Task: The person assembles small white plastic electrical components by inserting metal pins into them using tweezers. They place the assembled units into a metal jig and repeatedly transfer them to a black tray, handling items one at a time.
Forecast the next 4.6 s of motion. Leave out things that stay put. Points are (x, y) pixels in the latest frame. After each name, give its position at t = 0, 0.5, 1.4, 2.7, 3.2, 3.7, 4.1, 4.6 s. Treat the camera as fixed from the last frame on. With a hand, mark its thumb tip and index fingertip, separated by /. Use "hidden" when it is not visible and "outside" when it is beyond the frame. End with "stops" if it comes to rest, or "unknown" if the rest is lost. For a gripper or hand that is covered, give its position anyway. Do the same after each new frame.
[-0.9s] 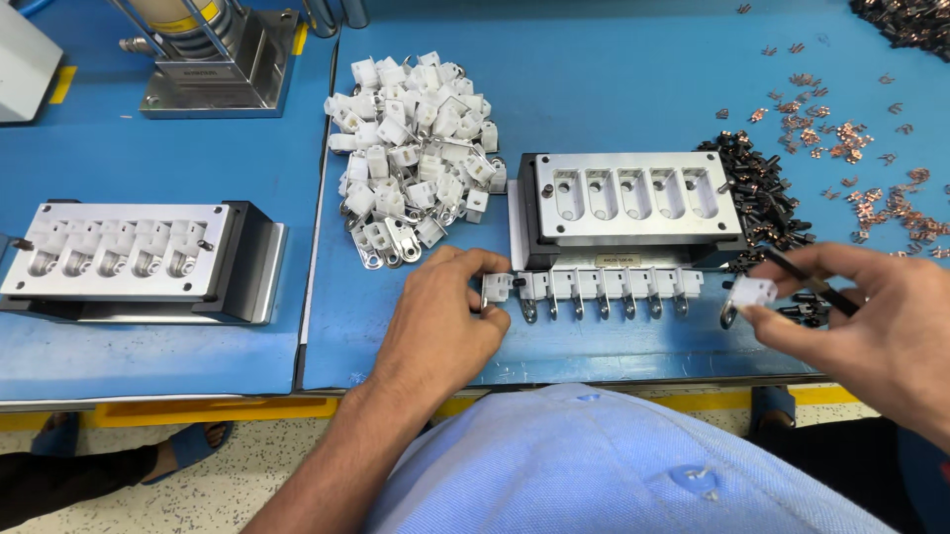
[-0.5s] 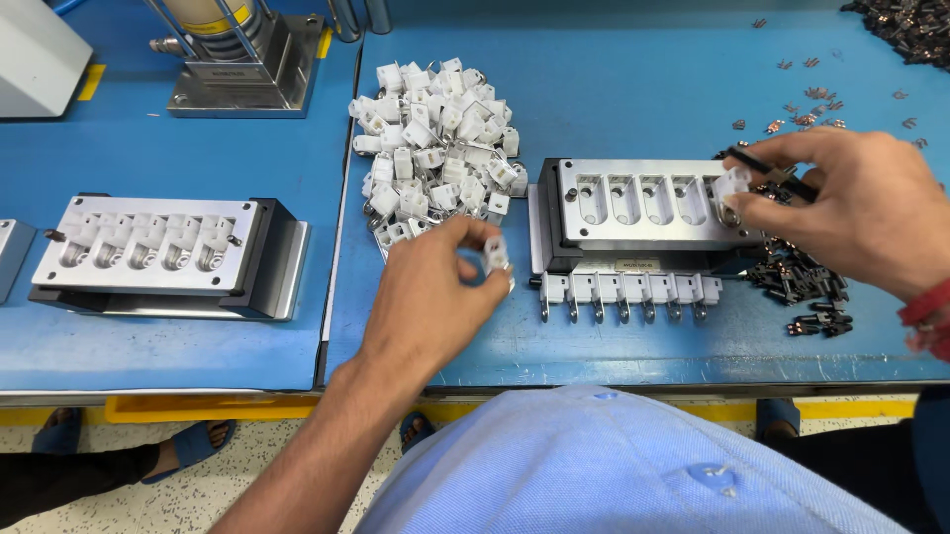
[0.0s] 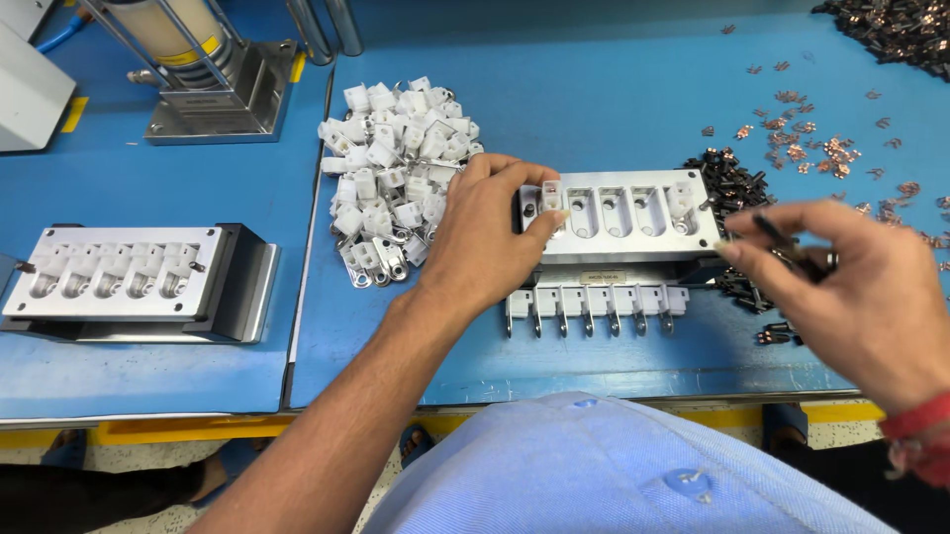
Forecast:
black tweezers: (791, 249) (719, 326) (765, 237) (697, 321) (705, 234) (729, 257) (690, 327) (683, 320)
white plastic component with metal tab: (518, 306) (517, 306) (461, 273) (583, 206) stops
white plastic component with metal tab: (675, 303) (674, 302) (713, 238) (648, 203) stops
white plastic component with metal tab: (546, 304) (546, 304) (546, 304) (533, 312) (480, 319) (515, 309) (541, 308) (557, 303)
white plastic component with metal tab: (649, 303) (649, 303) (649, 303) (648, 306) (658, 235) (615, 204) stops
left hand: (560, 219)/(548, 180) (517, 330)/(519, 289) (484, 288)/(471, 253) (533, 339)/(532, 293) (484, 339)/(476, 302) (518, 330)/(509, 292) (544, 339)/(529, 289) (503, 301)/(503, 271)
right hand: (729, 256)/(742, 223) (686, 339)/(677, 285) (724, 272)/(747, 227) (658, 331)/(666, 293) (668, 263)/(689, 218) (684, 264)/(700, 227) (651, 331)/(664, 302) (654, 330)/(667, 298)

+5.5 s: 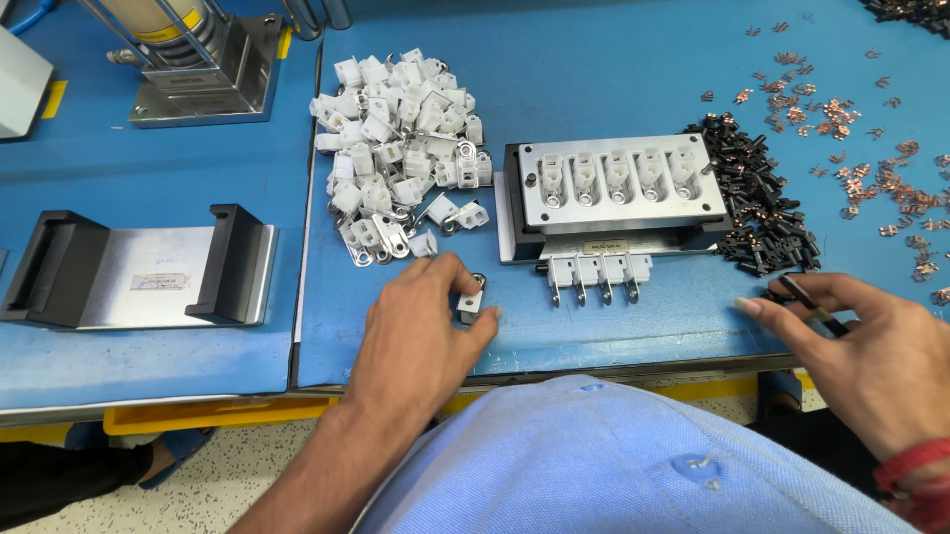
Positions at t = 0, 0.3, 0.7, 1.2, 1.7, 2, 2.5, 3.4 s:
black tweezers: (813, 307) (739, 318) (684, 271) (796, 239) (667, 273) (704, 258) (746, 274) (771, 290)
white plastic component with metal tab: (471, 301) (497, 297) (560, 267) (583, 262) (559, 289) (505, 288) (518, 277) (521, 276)
small black pin: hidden hidden (625, 241) (590, 259) hidden hidden hidden hidden
left hand: (486, 316)/(466, 292) (519, 313)/(509, 270) (590, 289)/(566, 245) (601, 284)/(603, 254) (573, 314)/(574, 276) (525, 307)/(485, 233) (521, 296)/(483, 231) (523, 305)/(489, 235)
right hand: (759, 311)/(786, 298) (702, 326)/(724, 326) (664, 225)/(651, 260) (736, 266)/(720, 246) (658, 289)/(650, 254) (697, 276)/(693, 245) (742, 277)/(738, 257) (760, 283)/(744, 269)

